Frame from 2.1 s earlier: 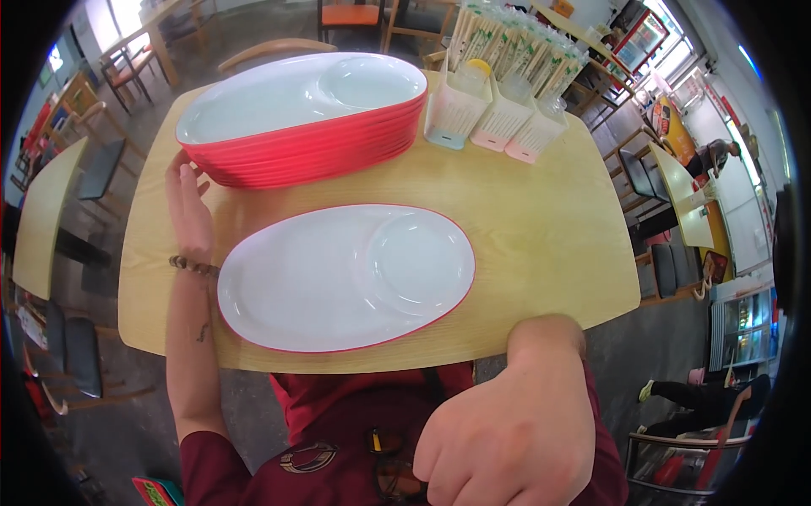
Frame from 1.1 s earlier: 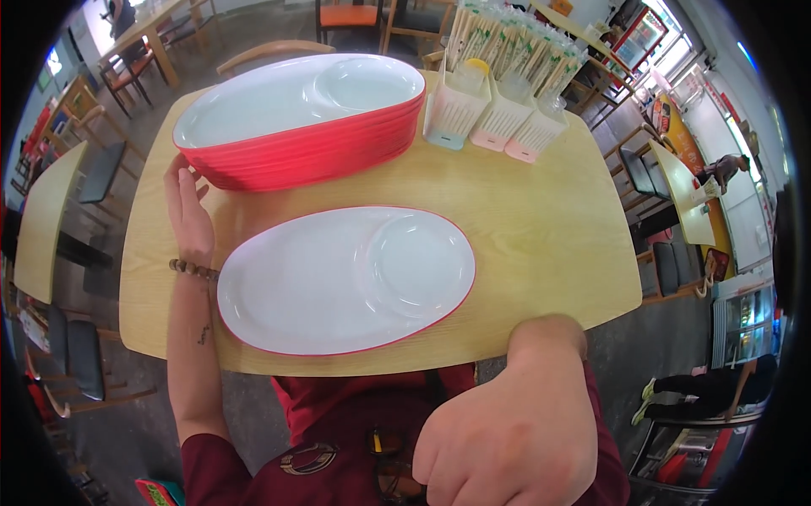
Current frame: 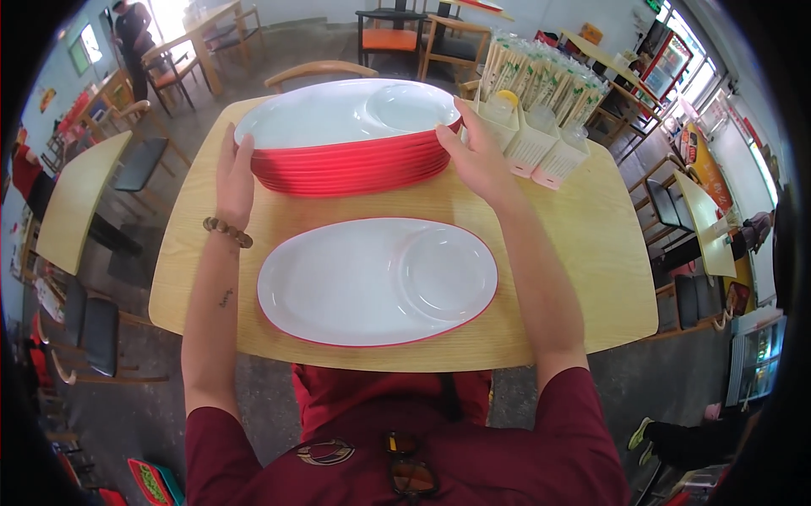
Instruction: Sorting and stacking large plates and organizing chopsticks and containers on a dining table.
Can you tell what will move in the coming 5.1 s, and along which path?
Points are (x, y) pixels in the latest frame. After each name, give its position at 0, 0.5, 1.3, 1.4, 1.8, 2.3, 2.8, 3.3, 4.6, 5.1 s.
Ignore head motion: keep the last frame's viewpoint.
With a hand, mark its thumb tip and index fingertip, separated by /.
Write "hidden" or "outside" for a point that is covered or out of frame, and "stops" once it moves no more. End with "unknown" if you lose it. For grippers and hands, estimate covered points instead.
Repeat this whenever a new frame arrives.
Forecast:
red and white oval plate: (347, 114) (351, 108) (367, 210) (370, 244) (376, 281) (376, 282) (377, 279) (377, 279) (377, 279) hidden
red and white oval plate: hidden hidden (351, 122) (351, 122) (351, 122) (351, 122) (351, 122) (348, 118) (366, 229) (376, 272)
left hand: (245, 135)/(235, 126) (257, 133)/(254, 119) (226, 287)/(191, 223) (248, 317)/(203, 243) (284, 340)/(235, 274) (287, 334)/(248, 271) (247, 235)/(223, 190) (253, 146)/(242, 135) (252, 285)/(226, 218) (290, 331)/(253, 265)
right hand: (439, 128)/(458, 104) (443, 121)/(462, 94) (523, 187)/(525, 161) (516, 232)/(519, 205) (501, 282)/(503, 256) (498, 285)/(498, 259) (482, 179)/(489, 162) (442, 129)/(446, 117) (506, 219)/(510, 205) (493, 249)/(494, 243)

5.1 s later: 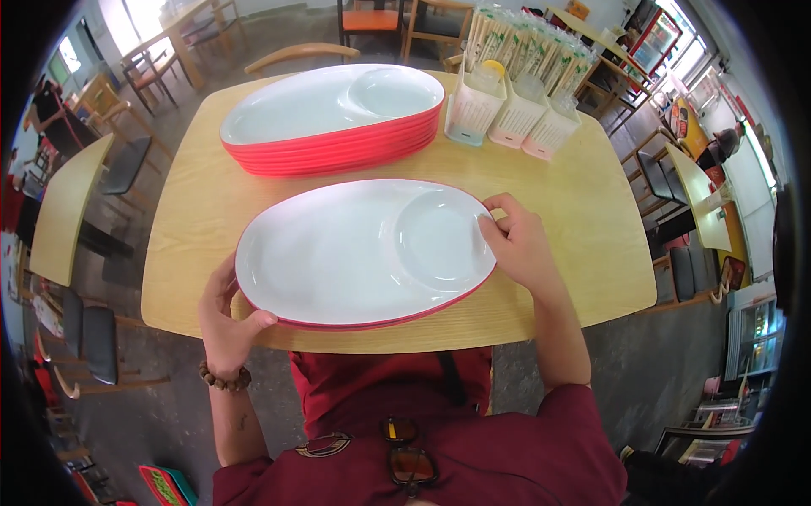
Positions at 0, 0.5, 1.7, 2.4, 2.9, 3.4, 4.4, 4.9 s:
red and white oval plate: (332, 104) (332, 104) (330, 103) (331, 90) (342, 185) (366, 250) stops
left hand: (281, 319)/(240, 253) (259, 296)/(230, 245) (233, 139)/(225, 129) (207, 137)/(207, 120) (208, 245)/(186, 181) (272, 327)/(232, 254) (230, 164)/(218, 151) (237, 139)/(232, 129)
right hand: (485, 221)/(486, 215) (483, 219)/(483, 216) (424, 107)/(429, 102) (441, 89)/(463, 71) (503, 173)/(506, 155) (488, 213)/(485, 208) (496, 178)/(495, 179) (435, 111)/(440, 102)

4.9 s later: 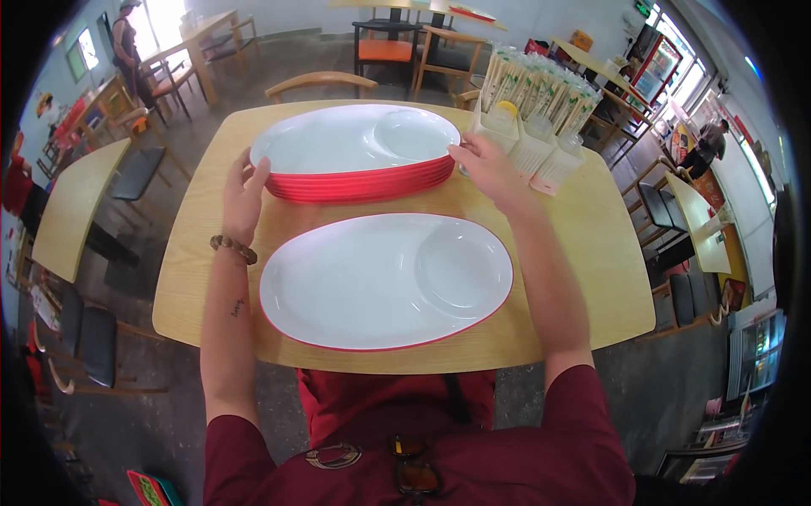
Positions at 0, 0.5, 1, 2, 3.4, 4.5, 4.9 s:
red and white oval plate: (355, 139) (355, 139) (347, 131) (387, 280) (386, 285) (386, 285) hidden
red and white oval plate: hidden hidden hidden (360, 146) (353, 143) (403, 236) (404, 270)
left hand: (264, 160)/(257, 149) (258, 162)/(252, 149) (213, 159)/(211, 138) (292, 344)/(252, 273) (265, 169)/(256, 154) (255, 299)/(223, 223) (287, 344)/(250, 261)
right hand: (453, 147)/(458, 139) (449, 149)/(446, 142) (487, 134)/(482, 125) (501, 253)/(492, 237) (447, 154)/(443, 146) (504, 233)/(493, 202) (501, 246)/(501, 238)

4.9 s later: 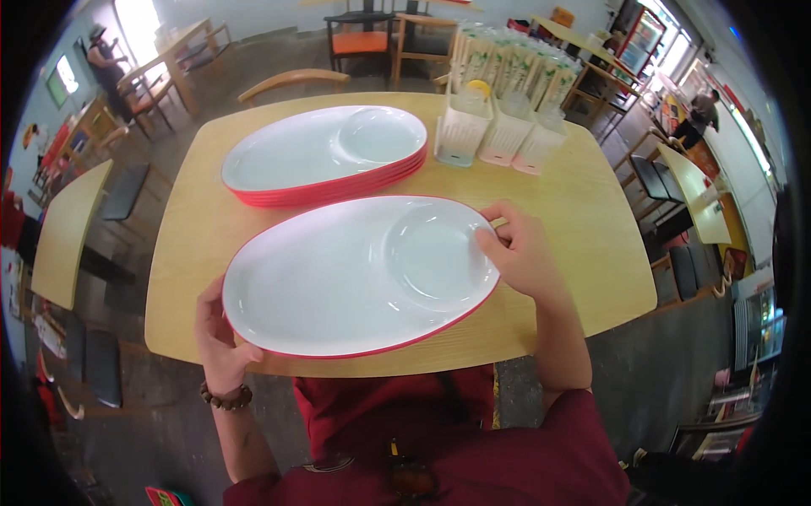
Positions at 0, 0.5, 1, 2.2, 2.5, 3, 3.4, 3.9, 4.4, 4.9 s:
red and white oval plate: (361, 276) (352, 277) (343, 288) (343, 288) (343, 288) (343, 288) hidden hidden hidden hidden
red and white oval plate: (324, 148) (324, 148) (324, 148) (322, 147) (319, 139) (330, 208) (357, 271) stops
left hand: (264, 355)/(225, 274) (271, 360)/(229, 277) (223, 253)/(211, 220) (243, 188)/(229, 164) (229, 184)/(213, 161) (216, 285)/(185, 206) (270, 359)/(221, 268) (268, 361)/(222, 270) (231, 183)/(219, 175) (248, 186)/(239, 170)
right hand: (480, 235)/(480, 226) (482, 232)/(487, 230) (488, 182)/(486, 189) (420, 142)/(412, 140) (432, 127)/(427, 131) (498, 193)/(473, 164) (502, 254)/(488, 218) (498, 250)/(488, 229) (441, 144)/(434, 144) (419, 153)/(416, 132)

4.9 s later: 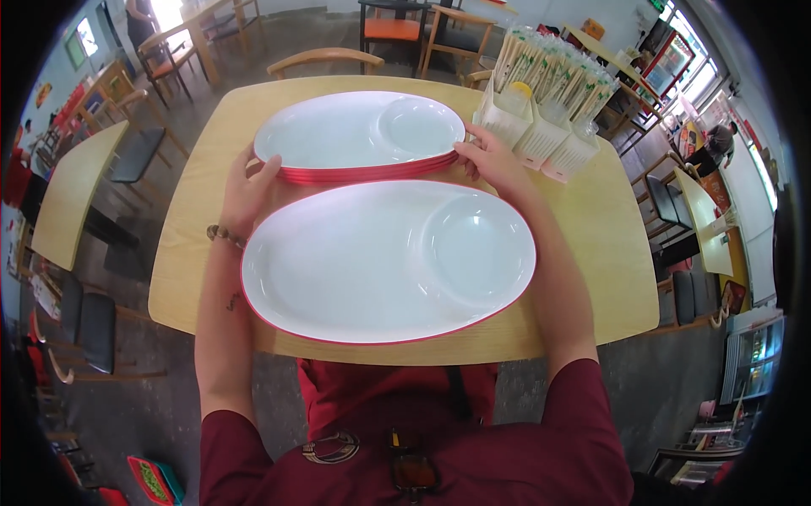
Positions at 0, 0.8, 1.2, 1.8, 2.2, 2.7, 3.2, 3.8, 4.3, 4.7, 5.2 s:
red and white oval plate: (360, 130) (359, 131) (363, 110) (397, 248) (391, 257) (391, 258) (391, 258) (391, 258) (391, 258) hidden hidden
red and white oval plate with notched rim: hidden hidden hidden (366, 136) (366, 136) (366, 136) (363, 135) (362, 129) (374, 129) (389, 243) (394, 254)
left hand: (278, 157)/(267, 140) (269, 157)/(256, 145) (235, 156)/(218, 129) (278, 328)/(239, 223) (287, 340)/(247, 233) (248, 203)/(238, 176) (277, 164)/(271, 151) (269, 160)/(262, 140) (225, 187)/(206, 132) (264, 337)/(231, 217) (281, 341)/(247, 228)
right hand: (457, 146)/(454, 125) (465, 139)/(459, 132) (506, 115)/(502, 101) (540, 250)/(538, 223) (527, 263)/(527, 232) (527, 159)/(517, 166) (453, 151)/(449, 140) (461, 142)/(452, 135) (536, 136)/(521, 117) (542, 243)/(527, 197) (536, 251)/(529, 214)

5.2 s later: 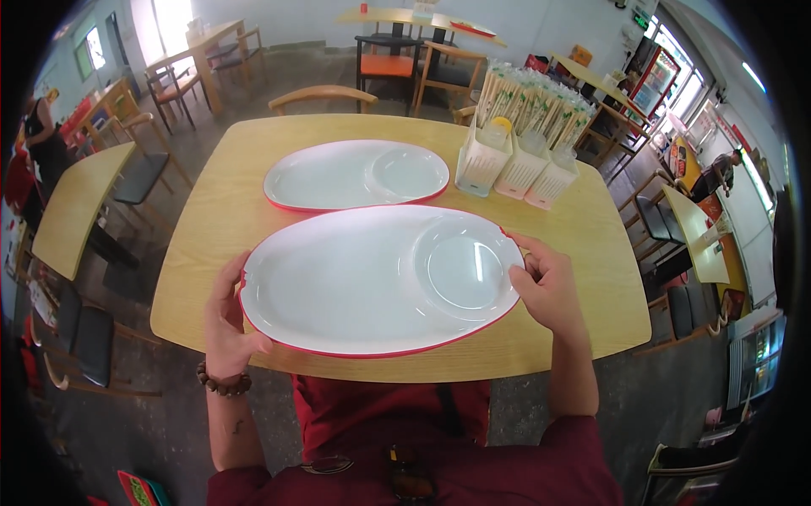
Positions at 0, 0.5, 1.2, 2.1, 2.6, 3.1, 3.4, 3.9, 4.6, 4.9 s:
red and white oval plate: (356, 175) (356, 175) (352, 175) (350, 147) (378, 240) (381, 276) stops
red and white oval plate: hidden hidden hidden (355, 177) (355, 177) (355, 177) (355, 177) (355, 178) (350, 154) (355, 152)
left hand: (277, 352)/(249, 252) (275, 350)/(254, 253) (283, 197)/(275, 184) (235, 188)/(224, 167) (248, 327)/(207, 213) (272, 352)/(238, 252) (229, 247)/(229, 212) (280, 199)/(277, 191) (249, 176)/(244, 165) (197, 197)/(198, 168)
right hand: (515, 272)/(508, 239) (510, 241)/(508, 237) (436, 187)/(433, 174) (476, 144)/(463, 132) (532, 223)/(525, 198) (521, 274)/(511, 237) (525, 204)/(511, 199) (438, 186)/(435, 177) (458, 161)/(450, 157) (521, 151)/(508, 140)

